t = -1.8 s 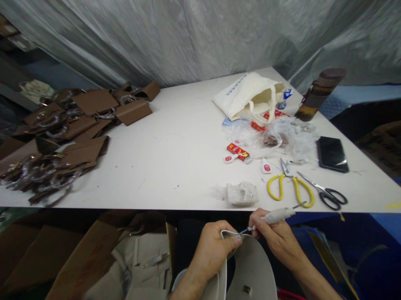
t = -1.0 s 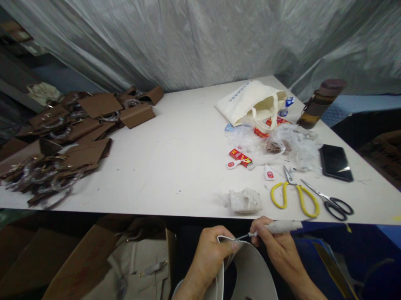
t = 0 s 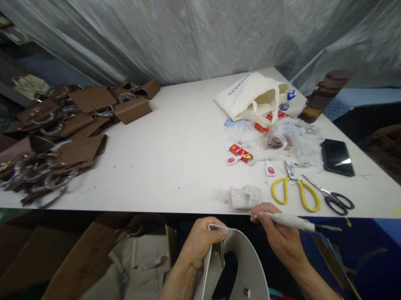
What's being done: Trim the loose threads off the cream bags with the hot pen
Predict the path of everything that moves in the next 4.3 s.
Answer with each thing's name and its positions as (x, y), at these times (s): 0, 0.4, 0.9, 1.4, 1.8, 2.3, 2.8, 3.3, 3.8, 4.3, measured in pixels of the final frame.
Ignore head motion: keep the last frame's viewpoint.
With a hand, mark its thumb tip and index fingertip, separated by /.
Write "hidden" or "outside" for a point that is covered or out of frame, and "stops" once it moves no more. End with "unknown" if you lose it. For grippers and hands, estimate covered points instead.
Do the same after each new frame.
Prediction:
white hot pen: (288, 220) (278, 223) (272, 222) (272, 286) (303, 279) (253, 264) (252, 269) (259, 289) outside outside
cream leather bag: (235, 264) (235, 266) (236, 269) (232, 272) (237, 276) (240, 291) outside outside outside outside
left hand: (230, 233)/(225, 232) (230, 234)/(225, 232) (232, 233)/(227, 233) (228, 231)/(223, 230) (230, 234)/(225, 234) (236, 245)/(232, 245) (238, 259)/(234, 248) (245, 290)/(241, 260) outside/(248, 279) outside/(254, 285)
right hand: (256, 212)/(252, 217) (253, 219)/(249, 232) (247, 220)/(246, 233) (238, 264)/(235, 257) (258, 255)/(248, 240) (233, 261)/(234, 246) (232, 264)/(237, 257) (236, 274)/(242, 280) (246, 292)/(250, 299) outside

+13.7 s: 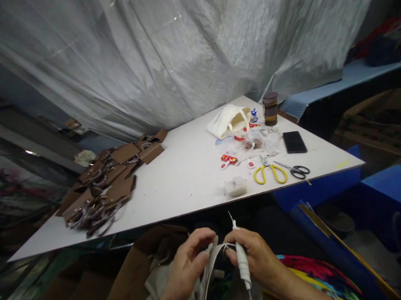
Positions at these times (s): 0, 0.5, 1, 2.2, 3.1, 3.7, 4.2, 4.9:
white hot pen: (242, 259) (233, 238) (265, 208) (245, 187) (252, 190) (258, 197) (255, 185) (241, 190)
cream leather bag: (221, 275) (215, 263) (179, 249) (234, 223) (239, 231) (241, 226) (234, 223) (230, 227)
left hand: (209, 253)/(213, 238) (220, 236)/(223, 232) (174, 213)/(176, 217) (230, 215)/(229, 218) (236, 218)/(237, 220) (236, 218)/(235, 221) (227, 210)/(226, 216) (221, 211)/(222, 216)
right hand: (229, 251)/(225, 253) (219, 229)/(224, 237) (244, 202)/(239, 199) (232, 186)/(232, 187) (240, 193)/(244, 207) (242, 198)/(245, 212) (239, 184)/(239, 188) (229, 187)/(231, 188)

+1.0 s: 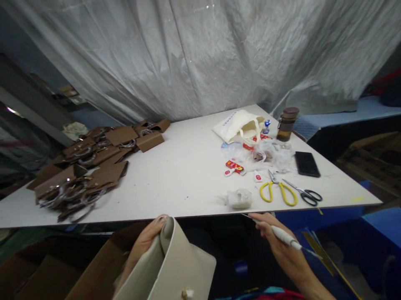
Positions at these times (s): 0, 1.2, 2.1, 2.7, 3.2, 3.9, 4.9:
white hot pen: (283, 236) (256, 203) (264, 208) (270, 218) (269, 204) (250, 206) (253, 210)
cream leather bag: (172, 267) (237, 242) (244, 254) (245, 249) (237, 242) (232, 246) (232, 250)
left hand: (173, 220)/(172, 223) (233, 231)/(230, 235) (240, 237)/(240, 240) (241, 237)/(239, 240) (231, 226)/(228, 231) (223, 224)/(221, 230) (224, 225)/(224, 231)
right hand: (258, 223)/(250, 217) (240, 198)/(239, 199) (249, 209)/(251, 226) (251, 216)/(252, 232) (249, 198)/(247, 203) (237, 199)/(238, 201) (236, 210)/(238, 223)

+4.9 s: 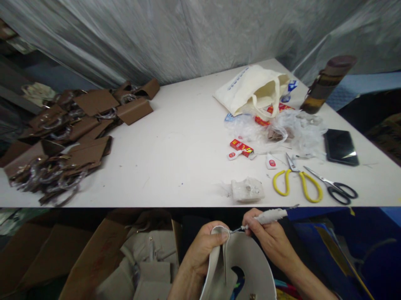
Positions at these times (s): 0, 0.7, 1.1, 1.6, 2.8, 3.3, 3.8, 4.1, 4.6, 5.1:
white hot pen: (270, 217) (286, 274) (262, 264) (267, 292) (253, 277) (289, 278) outside outside outside outside
cream leather bag: (238, 267) (237, 271) (246, 292) outside outside outside outside outside outside outside
left hand: (229, 234)/(226, 234) (227, 233)/(223, 233) (237, 249)/(232, 248) (241, 275)/(240, 274) outside unknown
right hand: (245, 215)/(246, 230) (247, 253)/(237, 244) (243, 253)/(239, 242) (236, 293)/(249, 284) (234, 263)/(241, 272) (266, 260)/(258, 260) outside/(247, 295) outside (238, 297)/(242, 297) outside

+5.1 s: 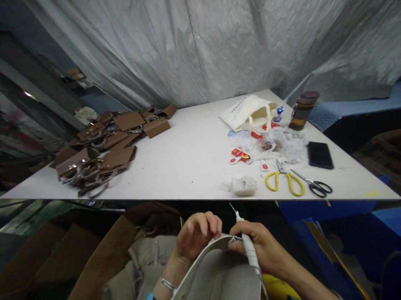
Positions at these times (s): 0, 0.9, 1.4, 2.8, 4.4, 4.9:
white hot pen: (249, 250) (240, 235) (269, 218) (265, 192) (270, 190) (260, 191)
cream leather bag: (216, 272) (220, 254) (207, 228) (235, 226) (226, 216) hidden
left hand: (190, 223)/(201, 238) (228, 235)/(224, 227) (202, 217)/(202, 221) (232, 217)/(233, 220) (226, 206)/(222, 215) unknown
right hand: (229, 244)/(231, 247) (223, 224)/(225, 232) (252, 208)/(242, 197) (247, 186)/(246, 187) (251, 185)/(248, 188) unknown

